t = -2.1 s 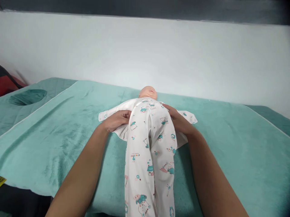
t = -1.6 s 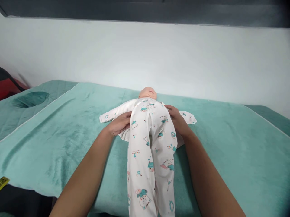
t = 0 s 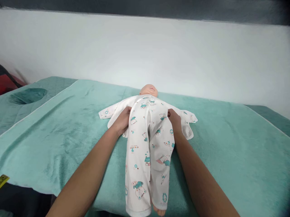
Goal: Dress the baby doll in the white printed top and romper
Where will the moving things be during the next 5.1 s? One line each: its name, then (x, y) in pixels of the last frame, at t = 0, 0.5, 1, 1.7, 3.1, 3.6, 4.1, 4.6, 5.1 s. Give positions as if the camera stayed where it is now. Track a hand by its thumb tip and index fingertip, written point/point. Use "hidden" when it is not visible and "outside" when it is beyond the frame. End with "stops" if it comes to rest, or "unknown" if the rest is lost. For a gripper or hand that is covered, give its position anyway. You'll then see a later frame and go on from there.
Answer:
white printed romper: (150, 145) (150, 145) (149, 144) (148, 143) (147, 144) (147, 148) (147, 149) (145, 153) (147, 154)
left hand: (140, 115)/(135, 113) (140, 114)/(137, 112) (135, 115)/(132, 112) (135, 107)/(137, 107) (130, 110)/(134, 108) (135, 212)/(137, 198) (128, 209)/(135, 208) outside outside
right hand: (167, 117)/(165, 116) (165, 116)/(162, 114) (165, 115)/(160, 115) (166, 109)/(162, 107) (170, 168)/(164, 153) unknown

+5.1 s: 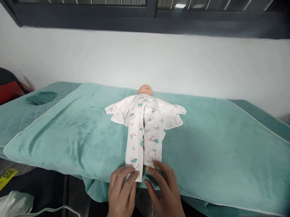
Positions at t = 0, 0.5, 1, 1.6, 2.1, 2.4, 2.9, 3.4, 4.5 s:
left hand: (130, 179)/(139, 175) (151, 173)/(156, 164) (149, 183)/(158, 184) (143, 174)/(146, 170) (142, 172)/(147, 172) (142, 169)/(146, 171) (123, 119)/(126, 117) (130, 105)/(134, 104) (128, 104)/(130, 102)
right hand: (152, 179)/(148, 169) (165, 180)/(163, 181) (166, 188)/(163, 190) (167, 163)/(168, 170) (135, 100)/(139, 99) (138, 96)/(141, 97) (143, 95)/(144, 97) (156, 101)/(156, 102) (158, 102)/(157, 102)

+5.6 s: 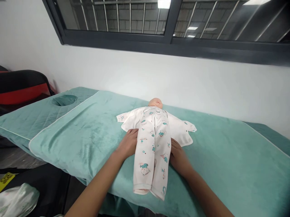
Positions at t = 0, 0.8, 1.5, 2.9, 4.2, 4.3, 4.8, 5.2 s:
white printed romper: (153, 146) (152, 147) (152, 154) stops
white printed baby top: (136, 118) (136, 119) (137, 121) (154, 125) (155, 127) stops
left hand: (145, 142)/(148, 137) (141, 143)/(138, 147) (131, 133)/(131, 133) (143, 117)/(144, 117) (121, 120)/(120, 116) (121, 120)/(119, 116) (117, 119)/(117, 116) (114, 121)/(116, 116)
right hand: (166, 149)/(157, 146) (167, 151)/(159, 148) (181, 147)/(178, 145) (166, 144)/(168, 138) (192, 130)/(194, 133) (194, 129)/(197, 132) (198, 130)/(200, 132) (200, 131)/(202, 130)

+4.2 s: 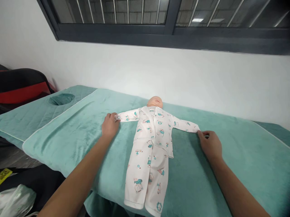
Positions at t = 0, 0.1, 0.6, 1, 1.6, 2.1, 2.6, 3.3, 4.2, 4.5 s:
left hand: (118, 120)/(117, 116) (118, 120)/(115, 116) (114, 120)/(114, 116) (110, 122)/(113, 116) (139, 117)/(142, 116) (156, 107)/(160, 106) (154, 105)/(154, 109) (156, 104)/(157, 105) (156, 107)/(155, 103) (156, 107)/(156, 104)
right hand: (195, 131)/(197, 135) (197, 130)/(200, 133) (201, 132)/(203, 133) (204, 132)/(206, 132) (166, 146)/(170, 155) (170, 133)/(170, 134) (158, 110)/(160, 113) (159, 105)/(158, 106) (155, 109)/(156, 104) (158, 108)/(158, 105)

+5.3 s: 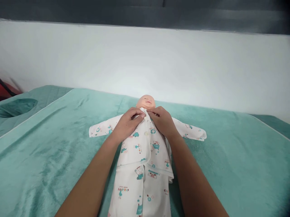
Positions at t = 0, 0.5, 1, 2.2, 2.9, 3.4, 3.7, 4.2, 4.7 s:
left hand: (144, 115)/(146, 117) (144, 116)/(142, 120) (144, 115)/(142, 119) (147, 120)/(144, 121) (143, 121)/(145, 118) (145, 120)/(139, 126) (144, 138)/(139, 139) (143, 143)/(141, 141) (146, 136)/(145, 136)
right hand: (150, 112)/(147, 116) (147, 114)/(154, 122) (150, 121)/(154, 126) (146, 124)/(148, 121) (147, 122)/(148, 120) (146, 125)/(153, 128) (145, 143)/(148, 142) (149, 140)/(155, 149) (147, 134)/(155, 141)

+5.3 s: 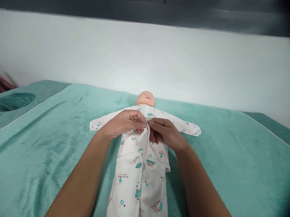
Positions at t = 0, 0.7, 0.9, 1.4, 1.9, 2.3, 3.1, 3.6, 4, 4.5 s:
left hand: (147, 126)/(144, 127) (146, 129)/(141, 129) (145, 130)/(144, 130) (141, 131)/(143, 129) (140, 131)/(140, 126) (139, 131)/(141, 126) (140, 129)/(144, 125) (143, 129)/(146, 126) (143, 124)/(141, 129) (143, 122)/(140, 129)
right hand: (149, 123)/(150, 134) (140, 132)/(146, 130) (139, 133)/(147, 129) (142, 136)/(148, 129) (143, 133)/(148, 128) (142, 131)/(148, 128) (144, 130)/(148, 129) (144, 132)/(148, 128) (149, 123)/(152, 125) (149, 119)/(147, 123)

